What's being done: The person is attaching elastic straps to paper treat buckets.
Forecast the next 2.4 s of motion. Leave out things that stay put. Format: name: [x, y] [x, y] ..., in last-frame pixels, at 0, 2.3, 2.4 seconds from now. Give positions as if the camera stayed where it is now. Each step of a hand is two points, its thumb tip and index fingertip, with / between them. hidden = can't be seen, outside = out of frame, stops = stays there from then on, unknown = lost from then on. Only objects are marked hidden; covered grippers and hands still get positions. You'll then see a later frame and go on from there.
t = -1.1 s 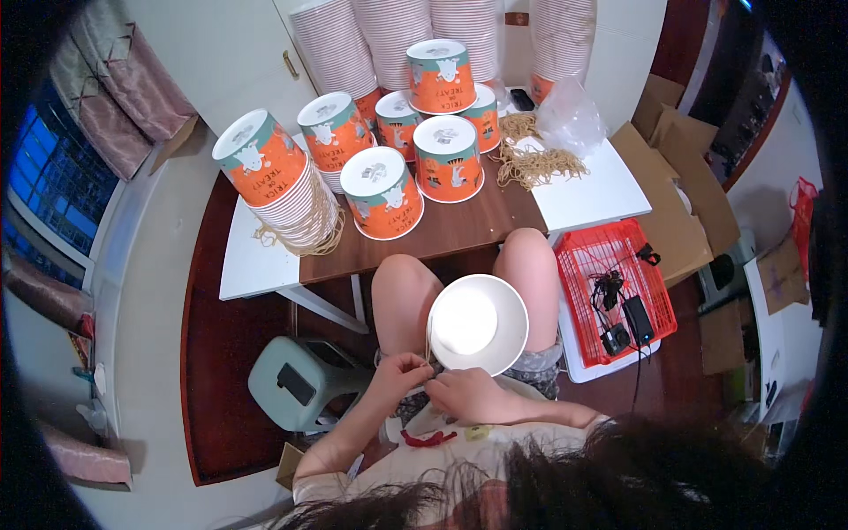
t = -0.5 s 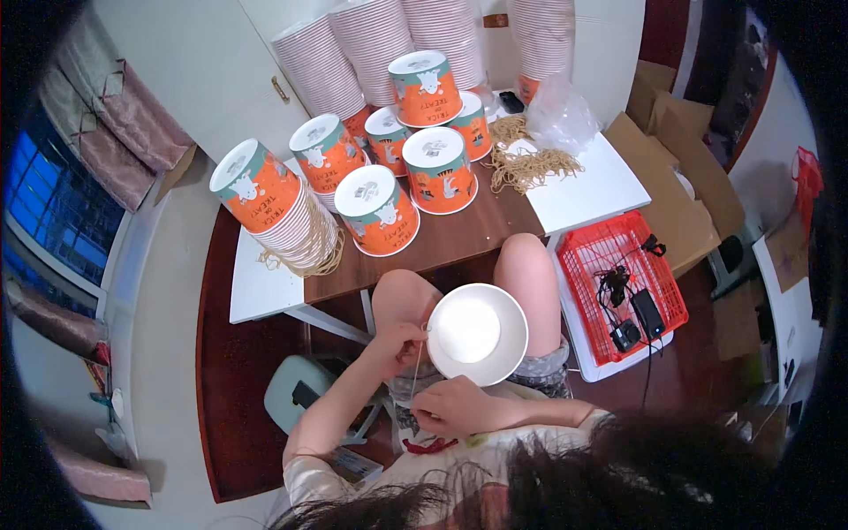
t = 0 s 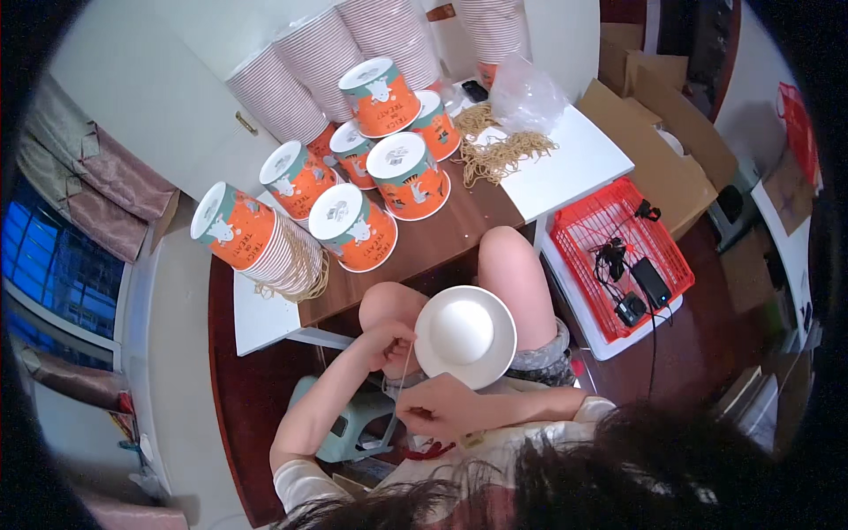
tan elastic strap: [405, 370] [471, 386] [473, 388]
left hand: [415, 333]/[405, 337] [455, 403]/[450, 397] [453, 403]/[447, 398]
right hand: [409, 420]/[412, 418] [498, 358]/[505, 353] [498, 364]/[505, 358]

